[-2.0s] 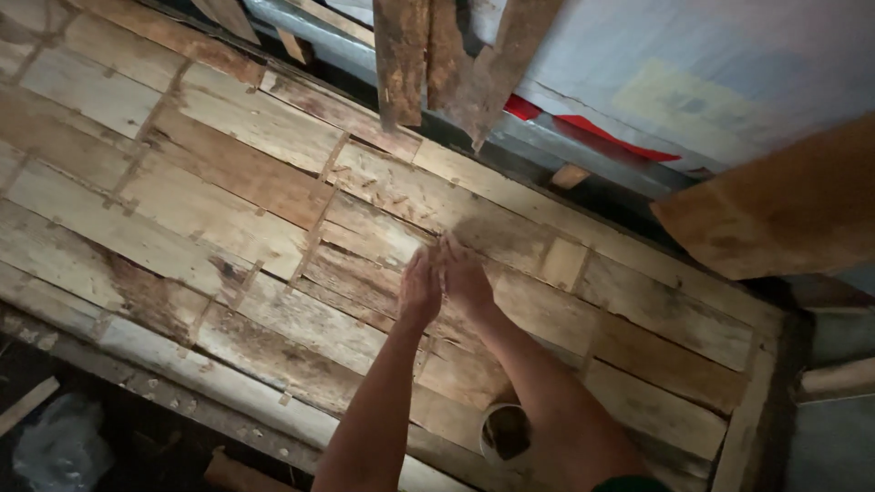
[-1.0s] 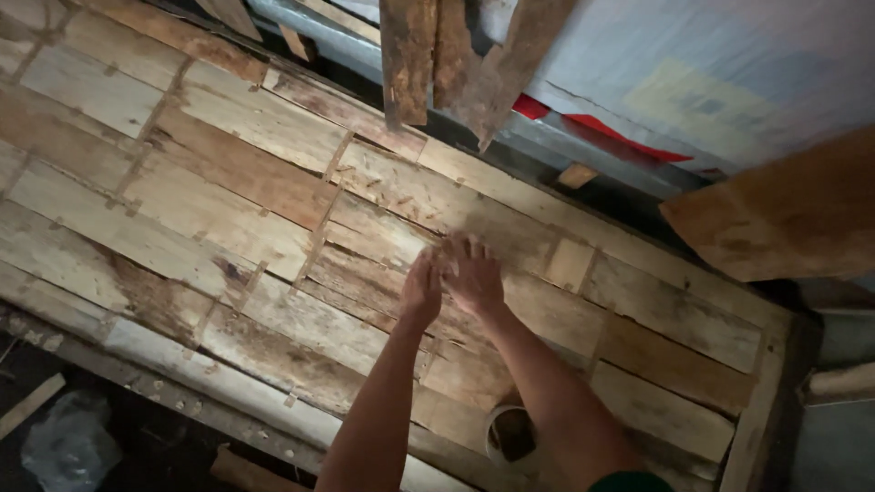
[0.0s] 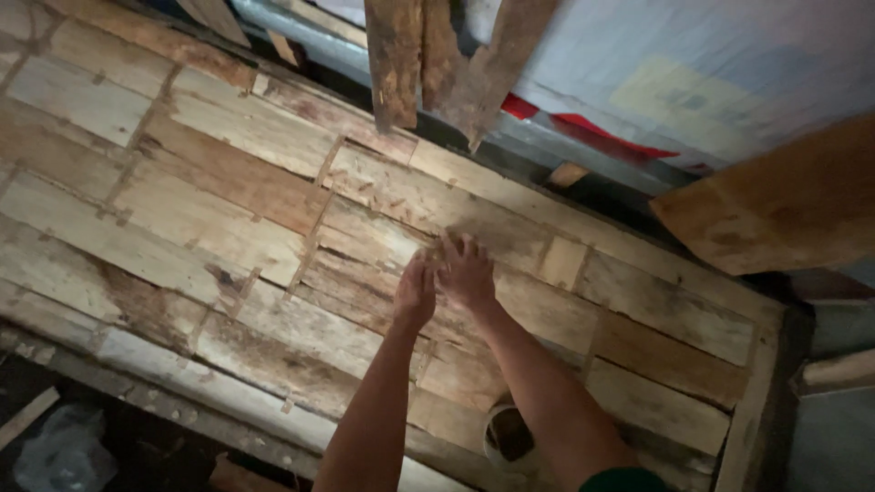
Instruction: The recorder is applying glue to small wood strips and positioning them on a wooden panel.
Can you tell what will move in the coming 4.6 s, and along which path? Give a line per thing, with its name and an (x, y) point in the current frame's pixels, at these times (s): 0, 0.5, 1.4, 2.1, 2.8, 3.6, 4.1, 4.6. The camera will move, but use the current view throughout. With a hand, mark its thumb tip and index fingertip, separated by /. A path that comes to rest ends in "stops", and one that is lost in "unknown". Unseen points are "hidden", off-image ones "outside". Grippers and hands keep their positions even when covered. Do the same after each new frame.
thin tan wood strip: hidden hidden hidden (418, 342) (425, 396) (496, 458) (511, 467) (506, 461)
left hand: (430, 270)/(424, 258) (432, 268)/(424, 249) (433, 263)/(424, 249) (426, 338)/(425, 338) (430, 394)/(431, 397) (493, 465)/(488, 464) (496, 474)/(486, 474) (492, 474)/(480, 475)
right hand: (437, 267)/(445, 229) (439, 270)/(454, 229) (435, 272)/(444, 235) (436, 278)/(451, 243) (466, 379)/(474, 375) (512, 453)/(511, 439) (536, 460)/(536, 449) (527, 454)/(529, 441)

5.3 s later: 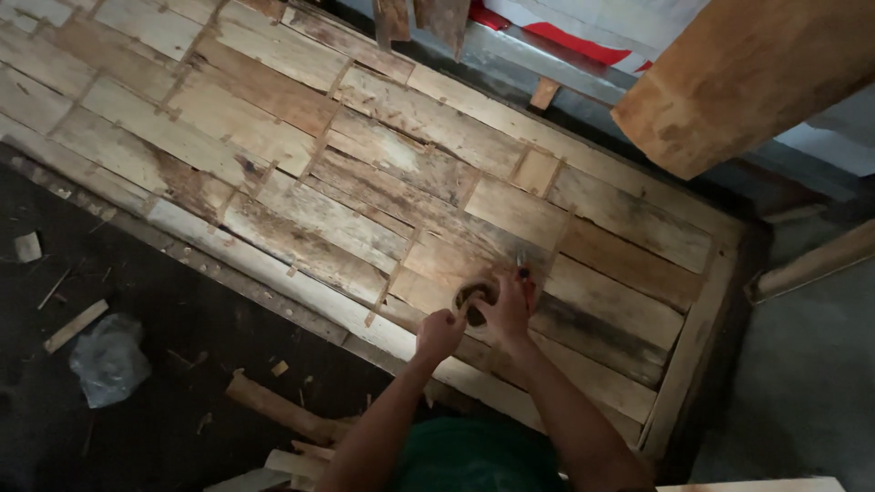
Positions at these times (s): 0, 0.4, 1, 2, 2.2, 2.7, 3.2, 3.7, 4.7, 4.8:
thin tan wood strip: (465, 306) (464, 310) (461, 313) (476, 277) (481, 269) (487, 269) (491, 258) (497, 238) stops
left hand: (466, 310)/(453, 327) (467, 312)/(451, 330) (445, 328)/(442, 337) (462, 290)/(461, 294) (463, 284)/(464, 288) (473, 278)/(471, 281) (477, 262)/(472, 268) (488, 255)/(479, 259) stops
right hand: (474, 298)/(496, 273) (471, 296)/(495, 277) (472, 296)/(491, 281) (488, 266)/(490, 262) (494, 260)/(498, 255) (506, 254)/(506, 254) (514, 239)/(515, 240) (513, 213)/(518, 215) (512, 220)/(517, 219) (510, 220)/(518, 217)

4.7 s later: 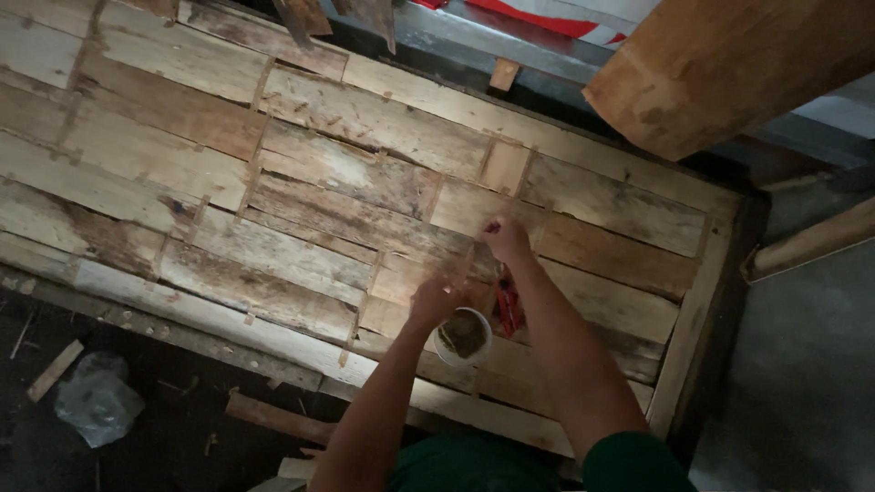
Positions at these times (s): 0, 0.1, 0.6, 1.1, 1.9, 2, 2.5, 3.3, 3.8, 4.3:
thin tan wood strip: (466, 262) (467, 262) (467, 263) (469, 264) hidden hidden hidden (417, 306) (415, 316) (457, 344)
left hand: (463, 288)/(452, 288) (463, 289)/(453, 288) (465, 286)/(451, 287) (466, 285)/(460, 284) (495, 319)/(489, 298) (508, 312)/(499, 296) (468, 294)/(462, 296) (415, 306)/(414, 296) (414, 314)/(413, 313) (442, 360)/(432, 364)
right hand: (481, 235)/(487, 232) (479, 235)/(487, 230) (482, 232)/(491, 232) (474, 246)/(494, 238) (470, 242)/(491, 223) (470, 240)/(487, 227) (471, 237)/(482, 231) (459, 267)/(460, 263) (448, 278)/(460, 270) (466, 342)/(468, 333)

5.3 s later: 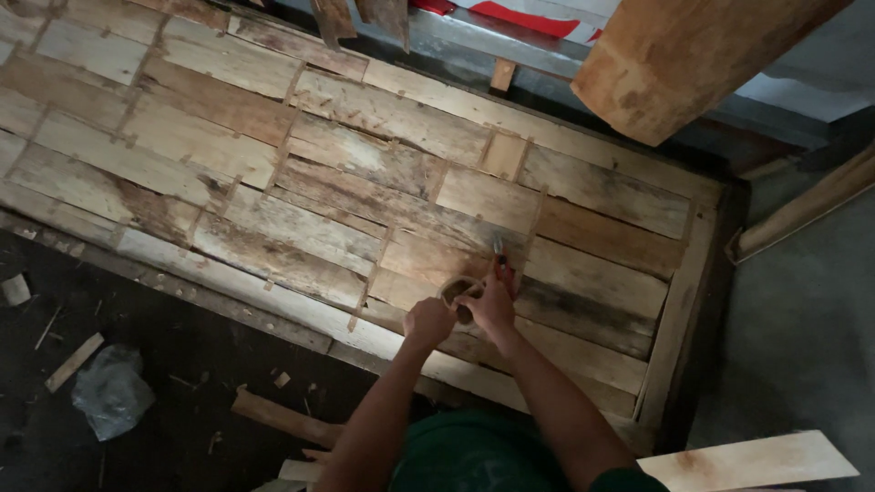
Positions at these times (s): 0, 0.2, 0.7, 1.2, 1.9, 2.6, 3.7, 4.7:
thin tan wood strip: (459, 297) (453, 305) (417, 286) (428, 271) (432, 257) stops
left hand: (458, 303)/(440, 317) (451, 314)/(439, 321) (415, 288)/(410, 302) (417, 281)/(412, 289) (419, 273)/(414, 282) (424, 265)/(421, 273) (424, 266)/(420, 273) (433, 275)/(429, 274)
right hand: (456, 298)/(485, 271) (457, 293)/(483, 280) (472, 269)/(479, 261) (444, 261)/(447, 251) (445, 241)/(449, 240) (439, 237)/(446, 236) (439, 234)/(451, 236) (459, 214)/(451, 218)

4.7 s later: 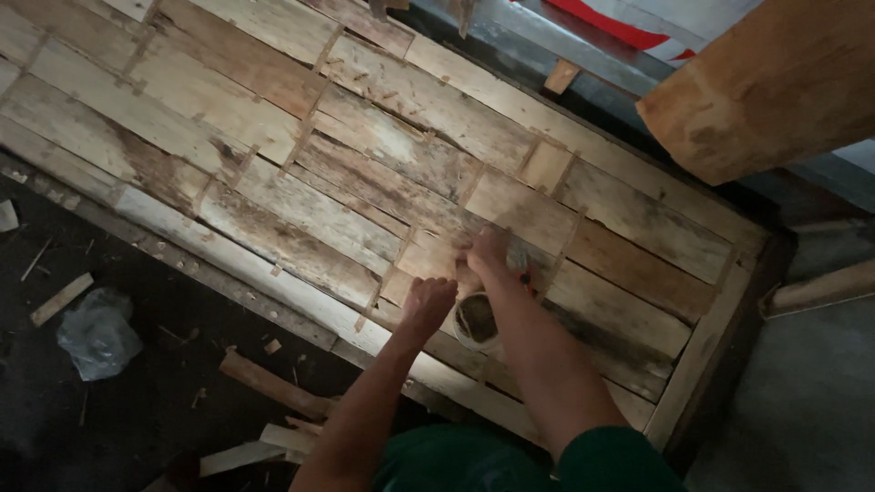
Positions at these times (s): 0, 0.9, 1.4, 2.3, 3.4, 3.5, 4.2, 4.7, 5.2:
small white glue cup: (476, 320) (476, 320) (476, 320) (476, 320) (481, 278) (480, 261) (463, 220) stops
thin tan wood strip: (453, 271) (453, 269) (429, 282) (377, 309) (374, 347) (374, 351) (413, 326) (454, 291) (465, 230)
left hand: (453, 294)/(449, 293) (446, 301)/(450, 296) (430, 306)/(428, 308) (389, 314)/(388, 321) (372, 349)/(373, 348) (371, 349)/(372, 347) (407, 321)/(406, 322) (453, 296)/(446, 295) (461, 237)/(448, 243)
right hand: (485, 223)/(475, 225) (472, 234)/(476, 232) (470, 231)/(477, 234) (458, 242)/(475, 245) (497, 295)/(496, 291) (494, 281)/(496, 280) (432, 327)/(430, 303) (459, 286)/(459, 278) (474, 224)/(489, 214)

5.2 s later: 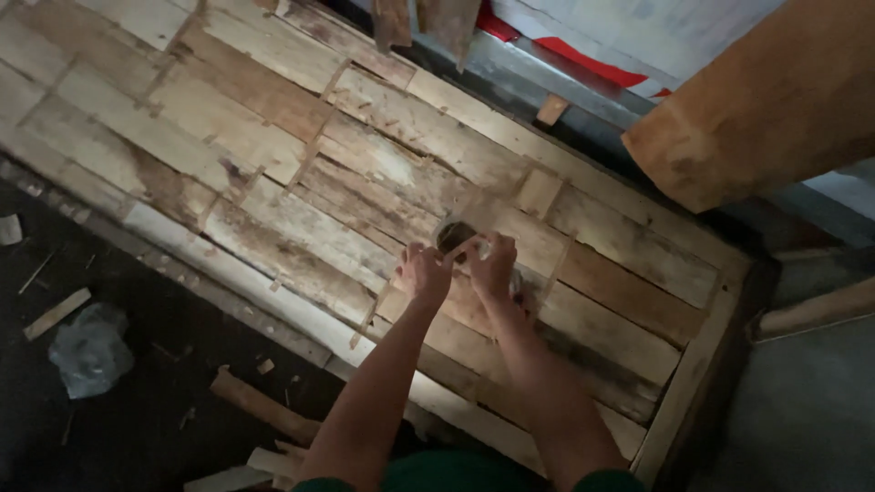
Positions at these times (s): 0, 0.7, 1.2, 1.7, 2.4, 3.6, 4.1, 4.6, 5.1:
thin tan wood strip: (459, 249) (454, 250) (415, 305) (418, 341) (424, 333) (425, 334) (426, 335) stops
left hand: (455, 255)/(442, 261) (451, 259)/(441, 260) (407, 314)/(403, 314) (407, 350)/(402, 349) (413, 351)/(406, 355) (415, 349)/(407, 354) (414, 350)/(406, 355) (412, 349)/(407, 354) (430, 357)/(423, 356)
right hand: (467, 243)/(482, 234) (459, 238)/(489, 234) (473, 272)/(476, 269) (446, 336)/(446, 329) (432, 324)/(440, 322) (435, 318)/(445, 315) (432, 316)/(449, 314) (454, 295)/(448, 310) (437, 314)/(454, 297)

